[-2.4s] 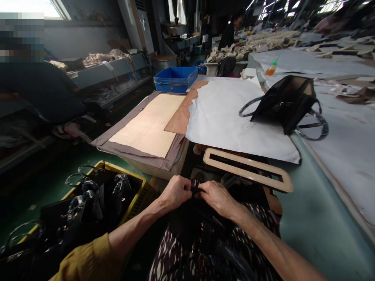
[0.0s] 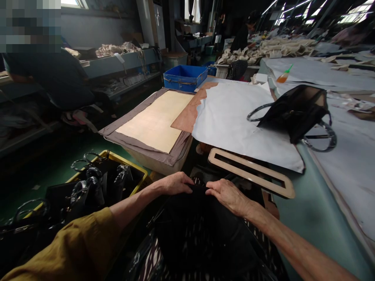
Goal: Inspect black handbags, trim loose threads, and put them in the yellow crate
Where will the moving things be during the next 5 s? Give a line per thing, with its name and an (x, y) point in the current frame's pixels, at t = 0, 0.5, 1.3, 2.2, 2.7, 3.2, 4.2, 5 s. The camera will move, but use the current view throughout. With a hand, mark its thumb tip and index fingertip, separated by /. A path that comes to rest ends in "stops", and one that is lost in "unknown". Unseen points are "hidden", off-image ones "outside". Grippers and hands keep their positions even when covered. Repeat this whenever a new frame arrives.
black handbag with plastic-wrapped handles: (199, 233) (197, 232) (192, 208) (191, 217) (195, 215) stops
left hand: (191, 194)/(192, 196) (192, 192)/(195, 194) (173, 180)/(186, 178) (191, 193)/(195, 183) (196, 191)/(202, 189) (198, 191)/(202, 195) (199, 195)/(202, 199) (199, 186)/(200, 186)
right hand: (206, 190)/(210, 198) (197, 188)/(200, 193) (197, 179)/(202, 184) (206, 193)/(211, 200) (208, 193)/(210, 199) (209, 192)/(211, 198) (209, 192)/(212, 198) (209, 192)/(213, 200)

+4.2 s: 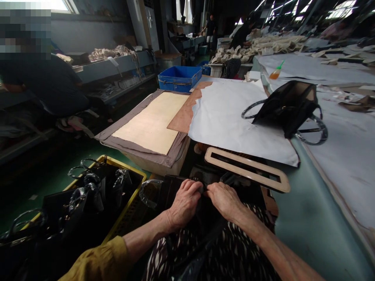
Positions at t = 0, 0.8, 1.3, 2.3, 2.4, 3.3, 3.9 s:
black handbag with plastic-wrapped handles: (196, 217) (196, 216) (192, 218) (187, 213) (187, 214) (189, 215) (186, 217)
left hand: (197, 195)/(200, 198) (196, 186)/(197, 186) (198, 189)/(201, 189) (179, 176)/(179, 182) (180, 178)/(177, 184) (184, 185)/(182, 189) (187, 186)/(183, 191)
right hand: (206, 192)/(210, 197) (206, 192)/(211, 199) (203, 193)/(205, 192) (197, 186)/(208, 195) (197, 184)/(209, 194) (194, 184)/(206, 192) (194, 183)/(208, 193)

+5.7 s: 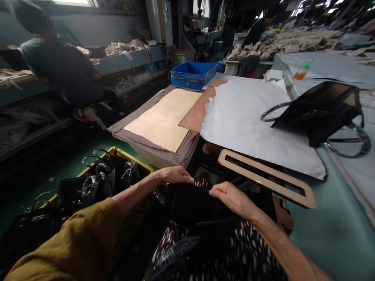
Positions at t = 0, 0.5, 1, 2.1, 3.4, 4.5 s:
black handbag with plastic-wrapped handles: (198, 219) (198, 220) (197, 220) (199, 223) (194, 227) (196, 228)
left hand: (195, 181)/(188, 189) (196, 186)/(185, 191) (196, 184)/(184, 189) (196, 190)/(194, 194) (186, 186)/(186, 191) (182, 186)/(184, 191)
right hand: (210, 191)/(221, 200) (205, 188)/(220, 196) (202, 189)/(212, 197) (198, 192)/(203, 198) (189, 190)/(194, 197) (189, 190)/(188, 196)

